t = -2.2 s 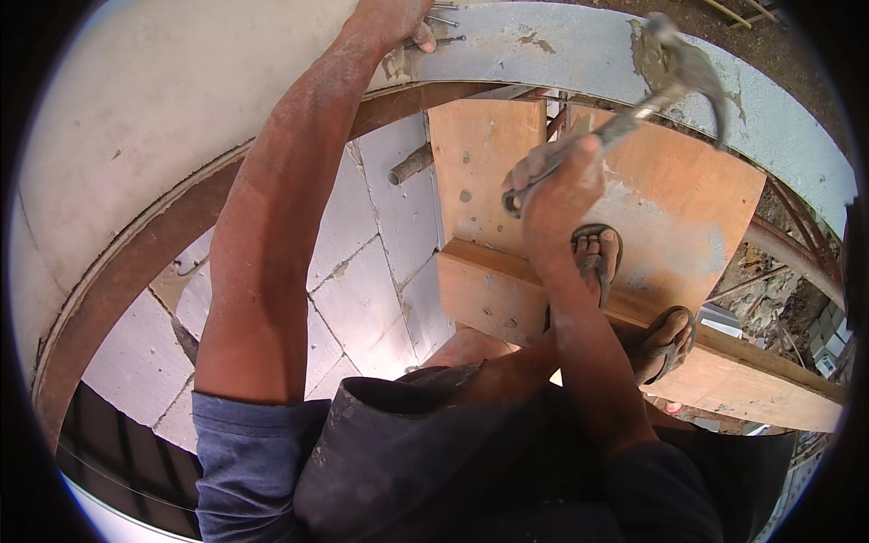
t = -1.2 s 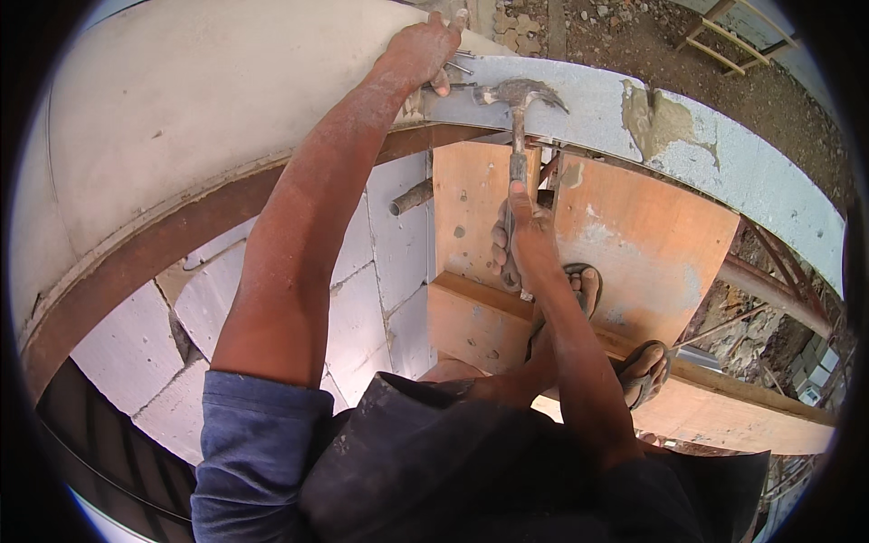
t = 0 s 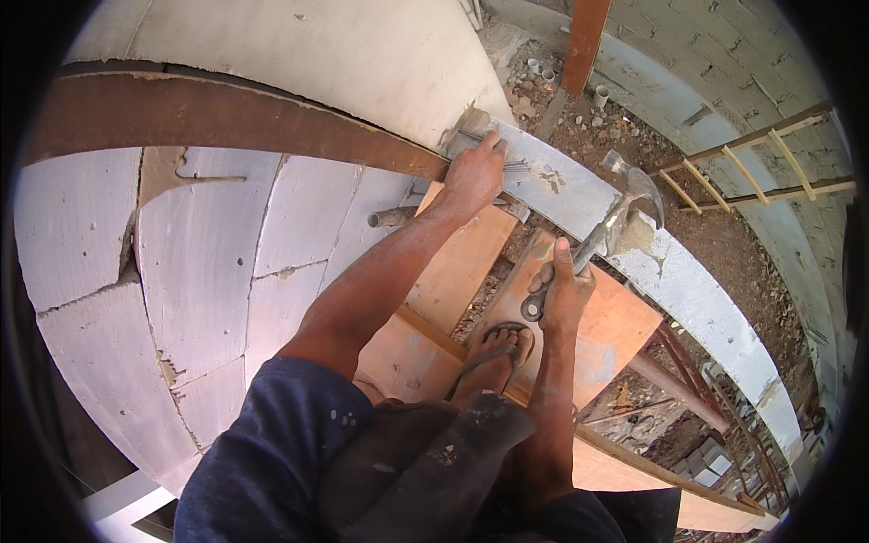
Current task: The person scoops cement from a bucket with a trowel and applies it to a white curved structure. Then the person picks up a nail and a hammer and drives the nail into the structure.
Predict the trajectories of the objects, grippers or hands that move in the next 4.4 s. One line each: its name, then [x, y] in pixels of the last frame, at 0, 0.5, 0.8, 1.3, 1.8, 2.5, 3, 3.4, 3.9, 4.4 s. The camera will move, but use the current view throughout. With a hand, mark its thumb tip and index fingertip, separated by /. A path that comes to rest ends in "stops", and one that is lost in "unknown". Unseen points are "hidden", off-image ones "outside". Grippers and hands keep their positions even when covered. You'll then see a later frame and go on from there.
claw hammer with ring-ended handle: [600, 233] [548, 213] [539, 214] [517, 210] [520, 211] [520, 212] [537, 221] [631, 198] [772, 246] [679, 528]
bunch of metal nails: [513, 167] [496, 136] [489, 132] [485, 132] [474, 135] [472, 132] [483, 132] [455, 122] [597, 129] outside
left hand: [490, 170]/[498, 146] [479, 138]/[475, 132] [477, 135]/[476, 127] [471, 139]/[474, 125] [460, 139]/[466, 125] [459, 135]/[464, 119] [467, 141]/[470, 125] [437, 124]/[449, 112] [627, 157]/[603, 148] outside/[598, 527]
right hand: [564, 238]/[557, 260] [535, 233]/[513, 242] [524, 229]/[497, 236] [513, 222]/[490, 239] [513, 221]/[495, 242] [508, 220]/[488, 236] [508, 225]/[494, 235] [599, 219]/[589, 218] [768, 256]/[740, 256] outside/[652, 538]

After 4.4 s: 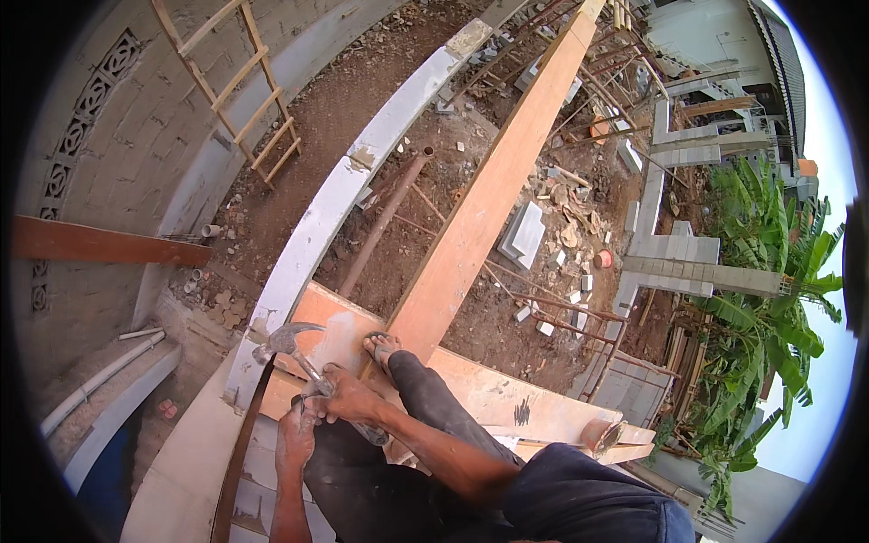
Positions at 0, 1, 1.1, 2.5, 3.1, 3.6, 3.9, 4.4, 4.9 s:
claw hammer with ring-ended handle: [315, 376] [482, 448] [516, 433] [682, 270] [669, 200] [682, 135] [679, 116] [677, 68] [673, 34]
bunch of metal nails: [300, 414] [426, 474] [471, 465] [586, 112] [537, 43] [556, 26] [563, 12] [642, 10] [658, 23]
long metal nail: hidden hidden hidden [659, 250] [644, 165] [662, 111] [659, 95] [657, 48] [658, 29]
left hand: [311, 402]/[316, 410] [432, 484]/[419, 470] [477, 472]/[461, 463] [606, 135]/[591, 131] [550, 39]/[534, 56] [564, 35]/[561, 35] [574, 20]/[564, 20] [648, 11]/[641, 14] [663, 24]/[659, 28]
right hand: [304, 400]/[306, 400] [459, 477]/[452, 477] [498, 457]/[491, 460] [672, 265]/[672, 271] [658, 185]/[658, 186] [673, 123]/[673, 124] [671, 107]/[669, 107] [668, 59]/[670, 61] [665, 25]/[665, 27]

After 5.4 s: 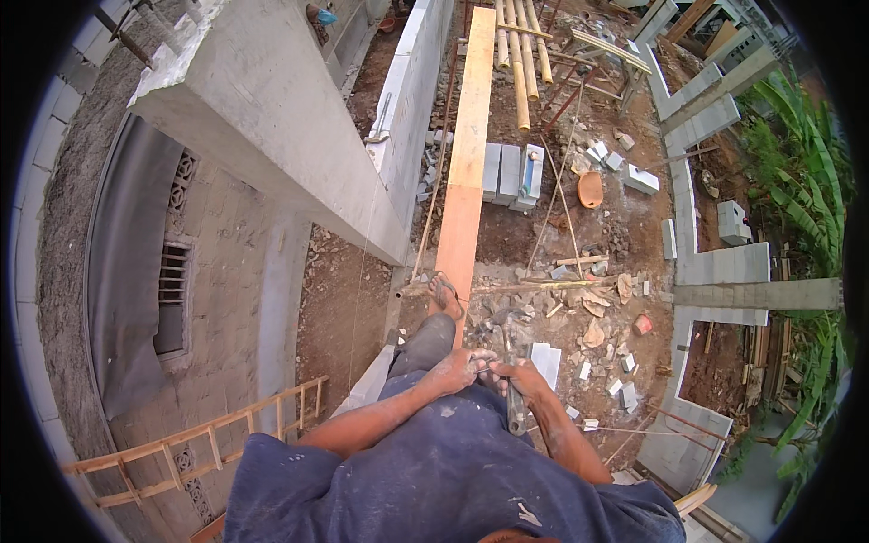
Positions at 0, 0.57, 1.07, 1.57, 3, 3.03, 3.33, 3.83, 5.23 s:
claw hammer with ring-ended handle: [513, 376] [529, 278] [532, 203] [568, 172] [392, 125] [393, 127] [383, 127] [401, 74] [393, 148]
bunch of metal nails: [479, 362] [477, 256] [489, 178] [377, 123] [404, 128] [404, 127] [390, 118] [370, 140] hidden
claw hammer with smooth metal handle: [380, 122] [380, 122] [380, 122] [380, 122] [380, 122] [380, 122] [381, 124] [396, 88] [397, 96]
long metal nail: [475, 382] [493, 275] [500, 182] hidden hidden hidden hidden hidden hidden
left hand: [484, 364]/[491, 357] [490, 260]/[482, 260] [495, 177]/[489, 180] [389, 119]/[384, 127] [403, 125]/[406, 128] [400, 124]/[402, 127] [389, 114]/[387, 119] [371, 133]/[367, 140] [367, 169]/[364, 172]
right hand: [494, 365]/[495, 375] [507, 266]/[511, 274] [508, 182]/[508, 191] [551, 162]/[551, 166] [400, 118]/[392, 118] [397, 121]/[389, 122] [390, 119]/[384, 120] [406, 72]/[400, 71] [393, 148]/[395, 155]

